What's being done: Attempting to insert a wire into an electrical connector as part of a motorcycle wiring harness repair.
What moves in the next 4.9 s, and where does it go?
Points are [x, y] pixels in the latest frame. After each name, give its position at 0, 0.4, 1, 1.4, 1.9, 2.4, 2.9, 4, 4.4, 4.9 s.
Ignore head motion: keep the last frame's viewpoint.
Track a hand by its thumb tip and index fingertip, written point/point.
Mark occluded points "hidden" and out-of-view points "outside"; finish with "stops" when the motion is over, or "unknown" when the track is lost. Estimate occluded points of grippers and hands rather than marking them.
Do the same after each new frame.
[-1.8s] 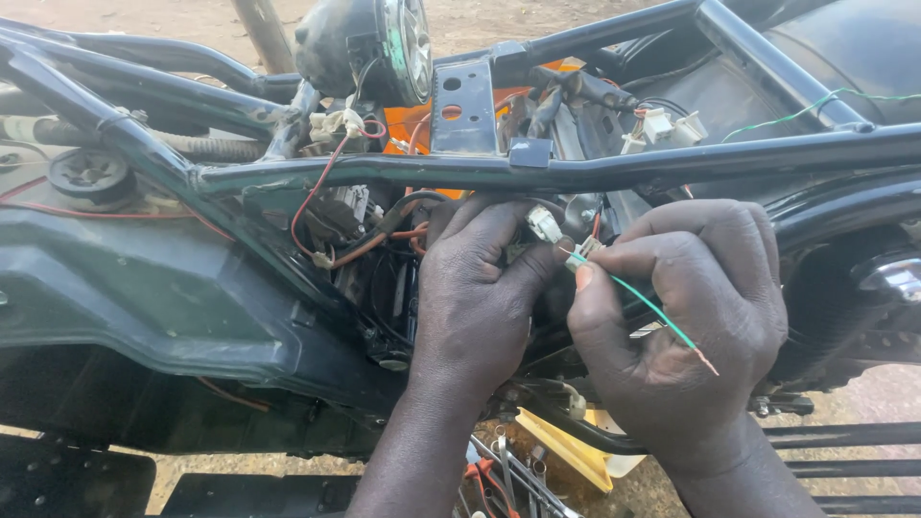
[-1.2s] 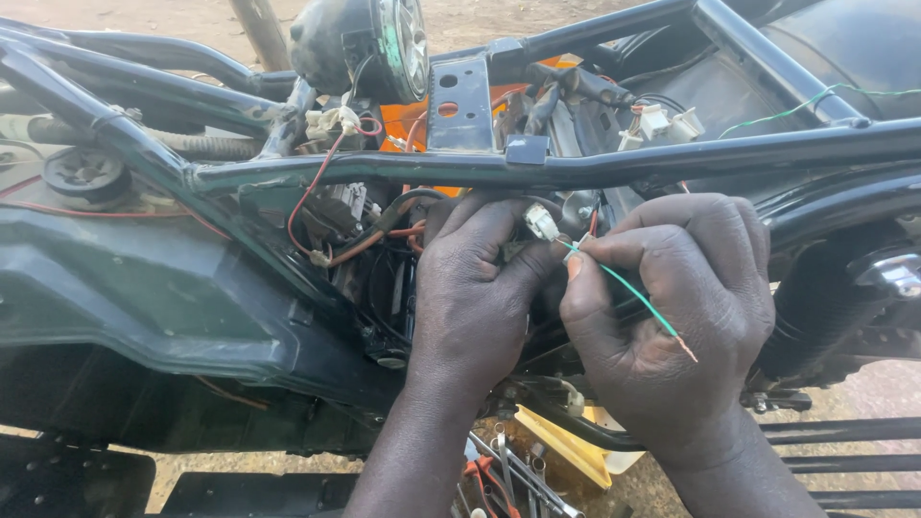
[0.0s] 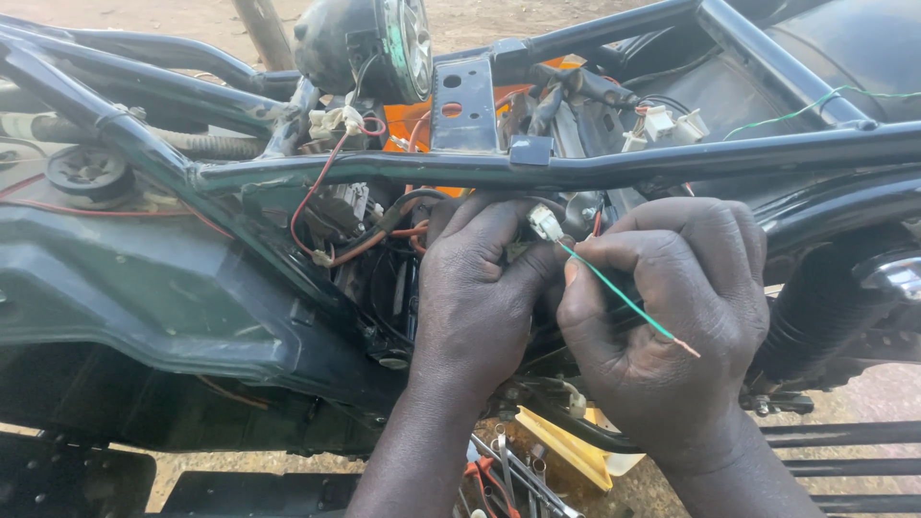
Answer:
short green wire with stripped ends: [625, 298] [624, 291] [600, 308] [622, 294] [612, 299] [619, 304] [787, 318] [776, 319] [796, 313] [807, 324]
white plastic harness connector: [545, 222] [545, 222] [545, 223] [546, 222] [547, 223] [548, 224] [554, 223] [584, 225] [630, 233] [638, 240]
left hand: [565, 247]/[564, 199] [556, 250]/[559, 206] [558, 245]/[561, 206] [550, 249]/[558, 217] [551, 250]/[559, 214] [547, 249]/[562, 224] [560, 254]/[552, 193] [587, 262]/[634, 213] [631, 256]/[650, 196] [644, 265]/[649, 202]
right hand: [583, 252]/[587, 255] [577, 242]/[590, 261] [562, 257]/[582, 227] [565, 240]/[581, 259] [547, 248]/[572, 247] [562, 245]/[574, 264] [685, 230]/[701, 260] [691, 298]/[701, 283] [724, 305]/[720, 285] [718, 317]/[714, 291]

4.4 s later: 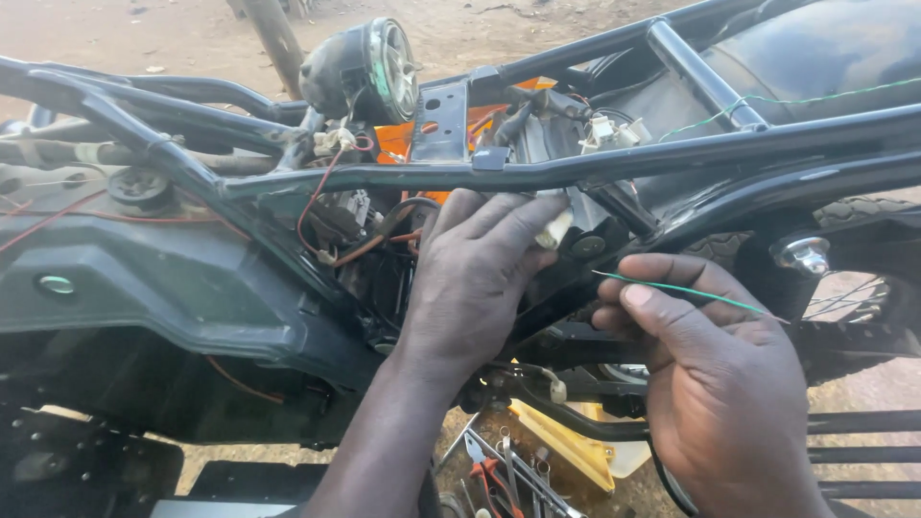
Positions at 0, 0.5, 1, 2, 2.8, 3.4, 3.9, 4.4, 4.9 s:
short green wire with stripped ends: [691, 292] [693, 300] [706, 200] [647, 267] [636, 272] [635, 281] [629, 280] stops
left hand: [557, 250]/[564, 198] [568, 258]/[566, 204] [563, 248]/[570, 194] [573, 246]/[574, 213] stops
right hand: [632, 288]/[631, 272] [623, 298]/[623, 277] [637, 188]/[630, 170] [591, 240]/[589, 228] [585, 238]/[587, 236] [581, 238]/[585, 243] [566, 239]/[580, 228] [574, 241]/[580, 248] [576, 241]/[576, 241]

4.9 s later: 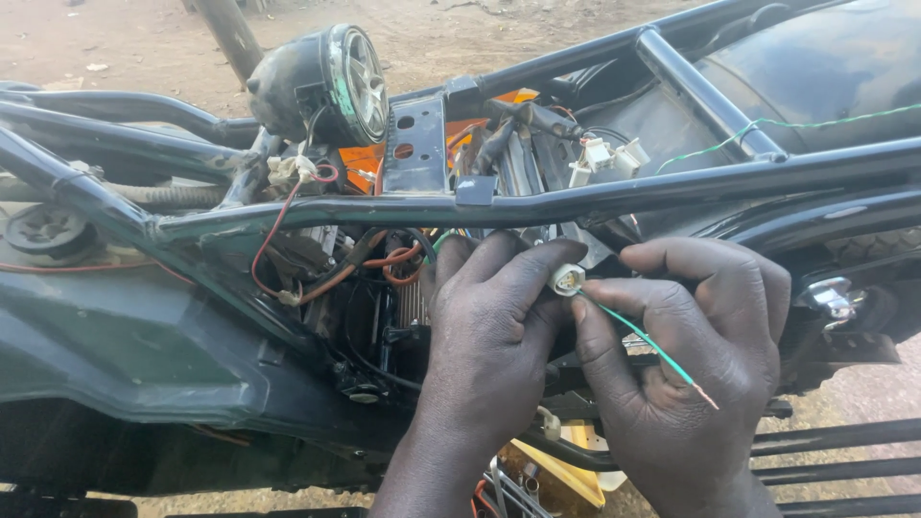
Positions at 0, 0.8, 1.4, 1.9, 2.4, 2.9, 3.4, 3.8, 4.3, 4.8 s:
short green wire with stripped ends: [649, 341] [647, 350] [629, 364] [644, 347] [694, 348] [656, 345] [648, 341] [643, 337] [640, 348] [651, 352]
right hand: [587, 289]/[587, 289] [592, 296]/[599, 302] [578, 296]/[590, 283] [589, 285]/[597, 304] [612, 270]/[616, 285] [589, 273]/[591, 283] [584, 278]/[585, 284] [580, 271]/[586, 285] [583, 274]/[584, 292] [583, 287]/[584, 294]

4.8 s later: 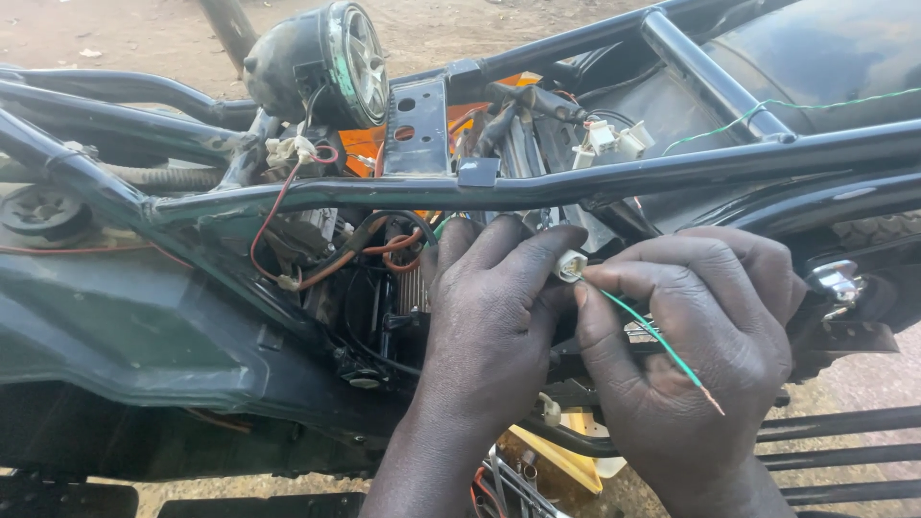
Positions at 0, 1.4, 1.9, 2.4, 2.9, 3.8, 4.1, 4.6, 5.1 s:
short green wire with stripped ends: [656, 337] [636, 328] [644, 322] [649, 319] [642, 335] [645, 330] [642, 335] [657, 331] [645, 326]

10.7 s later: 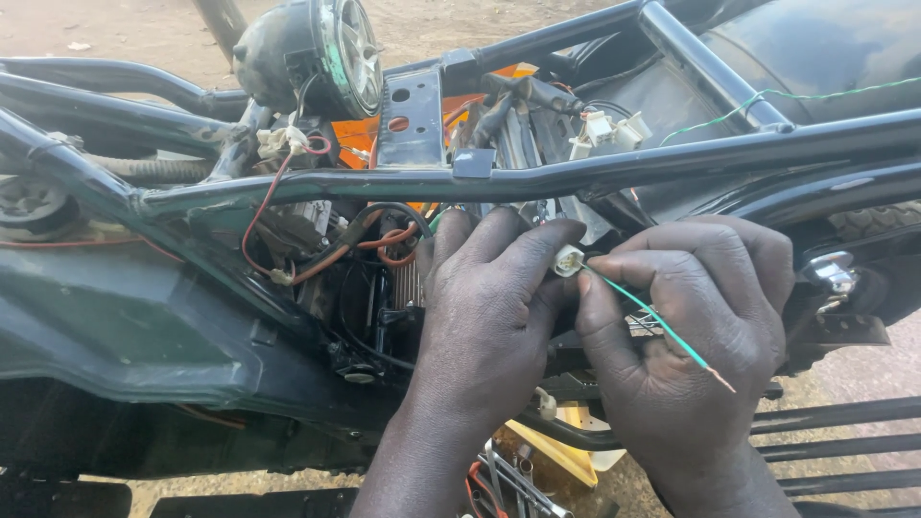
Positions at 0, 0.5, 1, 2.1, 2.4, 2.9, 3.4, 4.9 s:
short green wire with stripped ends: [659, 319] [649, 319] [648, 319] [645, 319] [644, 317] [679, 331] [645, 331] [670, 334]
right hand: [593, 256]/[600, 272] [585, 261]/[589, 270] [581, 254]/[585, 272] [590, 257]/[589, 265] [583, 254]/[587, 267] [610, 268]/[609, 277] [588, 266]/[583, 277] [598, 276]/[607, 288]

